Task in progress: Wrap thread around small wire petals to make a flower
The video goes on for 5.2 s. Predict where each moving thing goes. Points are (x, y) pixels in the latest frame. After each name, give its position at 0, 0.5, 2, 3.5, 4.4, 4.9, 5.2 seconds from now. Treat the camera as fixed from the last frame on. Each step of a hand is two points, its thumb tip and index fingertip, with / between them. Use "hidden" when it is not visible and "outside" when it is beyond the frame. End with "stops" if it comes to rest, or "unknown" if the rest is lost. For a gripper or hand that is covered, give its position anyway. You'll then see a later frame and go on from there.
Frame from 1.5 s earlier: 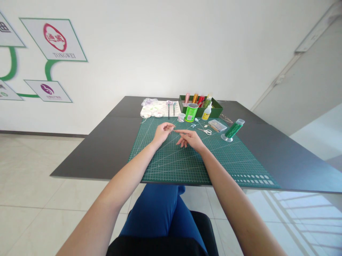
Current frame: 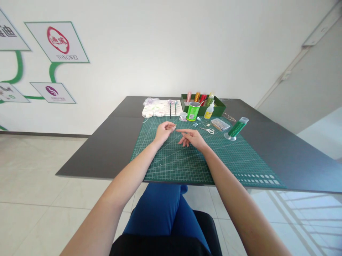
wire flower stem with pale purple petals: (179, 124) (179, 123) (178, 122) (178, 123) (184, 129) (180, 136) (181, 135)
left hand: (177, 127)/(175, 126) (176, 127)/(175, 126) (173, 127)/(174, 125) (173, 128)/(174, 127) (175, 133)/(177, 133) (176, 136)/(178, 139) (176, 135)/(177, 137)

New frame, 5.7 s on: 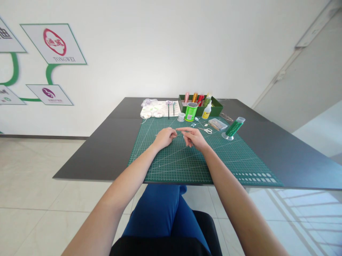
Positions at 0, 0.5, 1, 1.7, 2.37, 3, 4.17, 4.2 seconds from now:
wire flower stem with pale purple petals: (181, 137) (183, 139) (185, 139) (185, 129) (176, 118) (159, 110) (152, 109) (152, 109)
left hand: (174, 136)/(176, 137) (175, 137)/(177, 138) (179, 137)/(179, 138) (178, 132)/(179, 131) (172, 124)/(172, 122) (161, 118)/(160, 114) (156, 117)/(154, 114) (156, 117)/(154, 114)
right hand: (181, 132)/(176, 131) (186, 128)/(181, 125) (192, 125)/(188, 120) (191, 126)/(188, 123) (190, 128)/(186, 126) (198, 125)/(196, 121) (203, 127)/(199, 125) (202, 127)/(199, 126)

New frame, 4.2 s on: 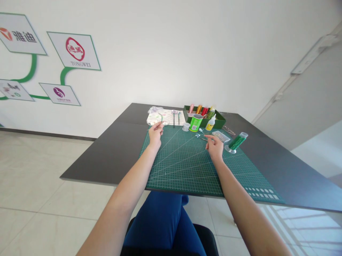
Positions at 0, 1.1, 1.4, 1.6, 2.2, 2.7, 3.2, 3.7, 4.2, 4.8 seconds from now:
wire flower stem with pale purple petals: (161, 117) (178, 129) (182, 132) (185, 134) (187, 136) (188, 139) (187, 141) (190, 148) (193, 156) (195, 157)
left hand: (164, 125)/(163, 122) (175, 135)/(174, 132) (177, 137)/(178, 135) (180, 139)/(181, 137) (183, 141)/(182, 138) (183, 143)/(183, 140) (180, 144)/(182, 144) (182, 150)/(183, 150) (185, 156)/(186, 156) (187, 157)/(188, 157)
right hand: (208, 138)/(204, 137) (216, 141)/(216, 135) (210, 140)/(207, 135) (198, 141)/(195, 135) (191, 146)/(184, 144) (194, 145)/(190, 147) (195, 145)/(190, 146) (199, 144)/(193, 143) (199, 143)/(193, 140) (196, 143)/(189, 138)

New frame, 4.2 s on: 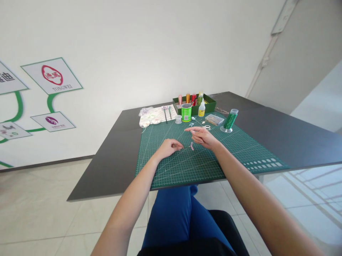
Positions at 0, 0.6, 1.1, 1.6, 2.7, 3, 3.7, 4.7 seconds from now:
wire flower stem with pale purple petals: (189, 146) (191, 147) (189, 140) (181, 130) (176, 130) (176, 131) (178, 133) (185, 140)
left hand: (182, 148)/(183, 149) (184, 149)/(185, 149) (182, 144)/(183, 144) (175, 136)/(176, 135) (170, 136)/(172, 135) (171, 137)/(172, 136) (171, 138)/(173, 137) (176, 142)/(180, 142)
right hand: (191, 132)/(185, 131) (189, 133)/(182, 130) (187, 136)/(182, 134) (188, 138)/(183, 138) (189, 142)/(184, 144) (189, 142)/(184, 144) (189, 142)/(185, 144) (191, 140)/(182, 138)

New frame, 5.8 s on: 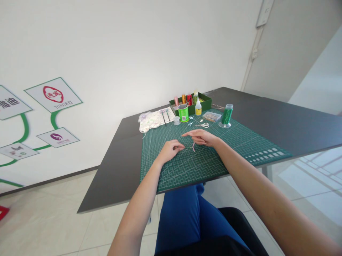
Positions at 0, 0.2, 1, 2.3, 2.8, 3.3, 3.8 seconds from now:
wire flower stem with pale purple petals: (191, 147) (191, 146) (188, 139) (179, 132) (176, 129) (177, 130) (179, 131)
left hand: (183, 148)/(186, 149) (184, 148)/(186, 148) (181, 142)/(182, 143) (175, 138)/(176, 136) (173, 137)/(173, 134) (174, 138)/(174, 134) (176, 138)/(176, 136)
right hand: (189, 135)/(182, 137) (189, 135)/(182, 137) (187, 136)/(181, 140) (186, 138)/(180, 141) (190, 130)/(187, 129) (188, 134)/(183, 125) (182, 144)/(174, 139)

